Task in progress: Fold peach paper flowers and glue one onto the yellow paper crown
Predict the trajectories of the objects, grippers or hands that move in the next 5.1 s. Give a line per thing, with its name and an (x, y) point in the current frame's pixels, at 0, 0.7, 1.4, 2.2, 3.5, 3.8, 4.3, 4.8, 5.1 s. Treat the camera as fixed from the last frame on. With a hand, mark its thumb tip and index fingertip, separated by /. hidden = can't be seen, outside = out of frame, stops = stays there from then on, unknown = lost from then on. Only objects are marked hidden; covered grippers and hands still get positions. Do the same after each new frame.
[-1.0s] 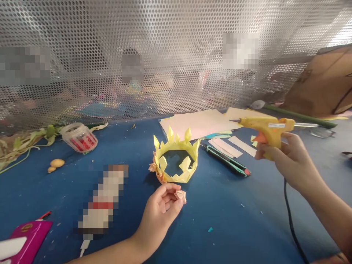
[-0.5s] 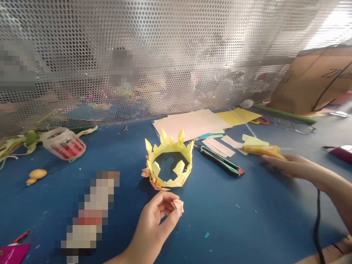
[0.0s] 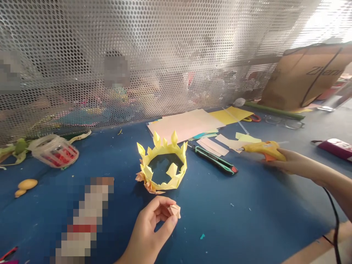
yellow hot glue gun: (267, 149) (268, 149) hidden (214, 184) (215, 189) (215, 189) (212, 189) (214, 190) (215, 191)
folded peach paper flower: (174, 211) (176, 214) (170, 205) (168, 202) stops
left hand: (180, 211)/(175, 208) (183, 216)/(178, 210) (176, 206)/(169, 202) (170, 201)/(169, 197) (170, 200)/(169, 196) (171, 202)/(169, 197) (171, 200)/(168, 196) (173, 203)/(167, 198) (173, 202)/(167, 197)

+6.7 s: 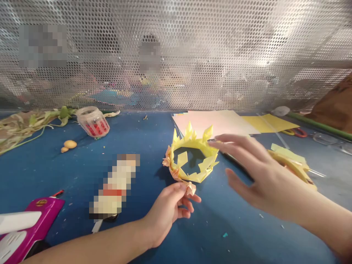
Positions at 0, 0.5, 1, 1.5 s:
left hand: (197, 182)/(192, 196) (193, 185)/(191, 193) (186, 186)/(193, 191) (192, 181)/(190, 195)
right hand: (229, 164)/(211, 147) (200, 167)/(201, 175) (214, 154)/(205, 139) (198, 173)/(194, 171)

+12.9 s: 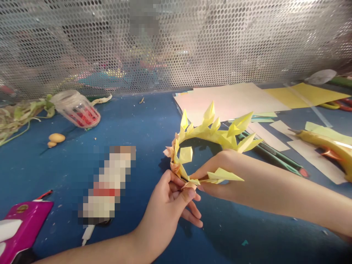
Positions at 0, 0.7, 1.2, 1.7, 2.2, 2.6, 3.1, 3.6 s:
right hand: (197, 181)/(197, 194) (196, 186)/(208, 199) (198, 186)/(207, 199) (198, 185)/(202, 199) (201, 185)/(202, 198) (207, 183)/(196, 194) (211, 182)/(192, 187) (216, 180)/(192, 184)

